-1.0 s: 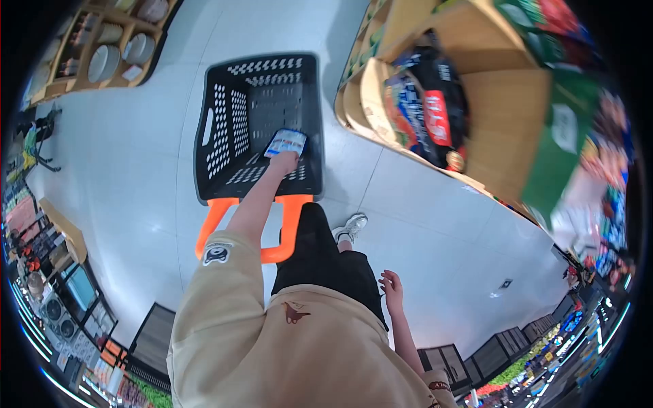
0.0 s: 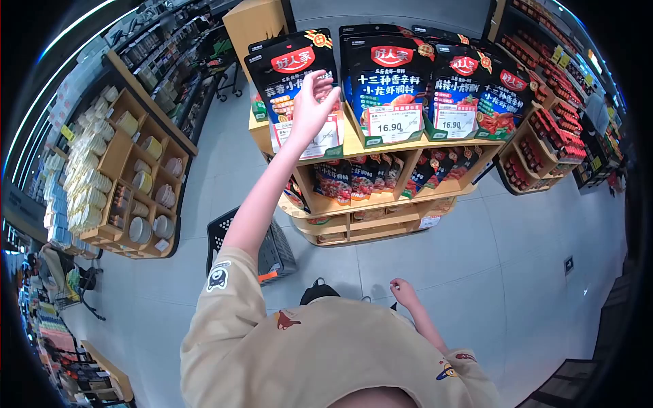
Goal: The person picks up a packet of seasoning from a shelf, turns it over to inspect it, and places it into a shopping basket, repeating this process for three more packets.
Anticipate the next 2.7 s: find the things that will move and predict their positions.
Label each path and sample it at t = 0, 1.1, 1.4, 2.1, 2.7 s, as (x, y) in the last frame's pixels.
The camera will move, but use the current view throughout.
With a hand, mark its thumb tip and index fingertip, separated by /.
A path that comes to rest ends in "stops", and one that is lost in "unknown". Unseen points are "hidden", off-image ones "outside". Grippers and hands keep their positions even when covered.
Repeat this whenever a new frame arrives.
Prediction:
black and blue crayfish seasoning packet: (388, 84) (385, 43) (383, 85) (359, 169) (367, 194)
left hand: (338, 91)/(324, 75) (351, 26)/(351, 26) (356, 55)/(361, 58) (326, 145)/(333, 145) (294, 219)/(310, 215)
right hand: (392, 287)/(393, 283) (391, 280)/(392, 274) (394, 242)/(401, 225) (393, 251)/(383, 220) (378, 254)/(380, 234)

